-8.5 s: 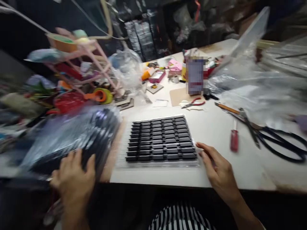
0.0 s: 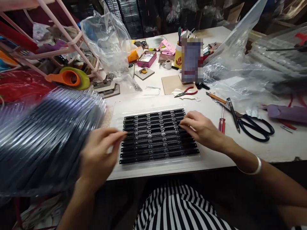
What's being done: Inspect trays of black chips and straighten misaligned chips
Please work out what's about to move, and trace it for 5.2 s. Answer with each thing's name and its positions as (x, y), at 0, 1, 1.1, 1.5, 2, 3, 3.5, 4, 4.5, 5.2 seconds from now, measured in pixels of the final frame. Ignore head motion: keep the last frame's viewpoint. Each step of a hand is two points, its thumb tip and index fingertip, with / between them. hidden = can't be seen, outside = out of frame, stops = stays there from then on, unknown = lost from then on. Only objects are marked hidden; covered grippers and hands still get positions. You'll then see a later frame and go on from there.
right hand: (184, 125)/(183, 127) (172, 121)/(172, 123) (172, 122)/(172, 124) (192, 112)/(192, 115) (187, 124)/(190, 126) (187, 115)/(186, 116) (195, 105)/(193, 108) (193, 108)/(190, 109) (192, 112)/(189, 111) (200, 108)/(187, 98)

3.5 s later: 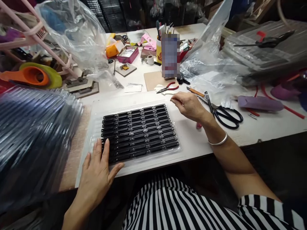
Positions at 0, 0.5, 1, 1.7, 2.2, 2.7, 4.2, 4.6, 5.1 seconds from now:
clear ribbed plastic tray lid: hidden hidden hidden outside hidden outside (42, 90) hidden hidden
red-handled screwdriver: (199, 126) (199, 126) (199, 126) (199, 126) (198, 125) (132, 125) hidden (198, 110) (198, 110)
right hand: (172, 100)/(171, 104) (172, 103)/(170, 105) (171, 107)/(169, 107) (166, 102)/(156, 92) (189, 113)/(194, 112) (126, 123)/(131, 118) (162, 60)/(152, 74) (121, 120)/(120, 106) (113, 126)/(125, 105)

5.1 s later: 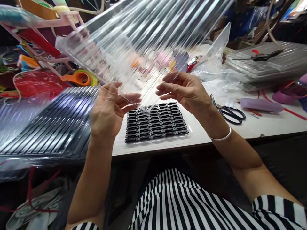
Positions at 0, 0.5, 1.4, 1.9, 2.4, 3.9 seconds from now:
clear ribbed plastic tray lid: (144, 45) (137, 48) (152, 120) (150, 112) (148, 121) (154, 118)
left hand: (119, 88)/(125, 87) (102, 101)/(102, 92) (126, 122)/(122, 116) unknown
right hand: (164, 85)/(165, 81) (208, 65)/(206, 65) (175, 113)/(175, 102) (156, 120)/(155, 105) (153, 120)/(152, 106) (180, 100)/(183, 108)

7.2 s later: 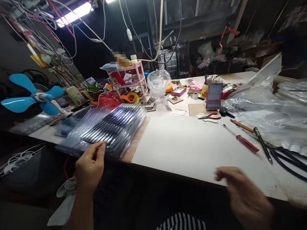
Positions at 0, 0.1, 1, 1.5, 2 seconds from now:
second clear tray of black chips: (114, 128) (114, 128) (119, 132) (130, 133) (164, 158)
left hand: (106, 146)/(108, 142) (99, 145)/(98, 139) (106, 144)/(106, 134) (98, 168)/(108, 175) unknown
right hand: (215, 181)/(207, 174) (177, 178)/(165, 175) (114, 162)/(117, 155) (138, 138)/(140, 136) (207, 144)/(197, 147)

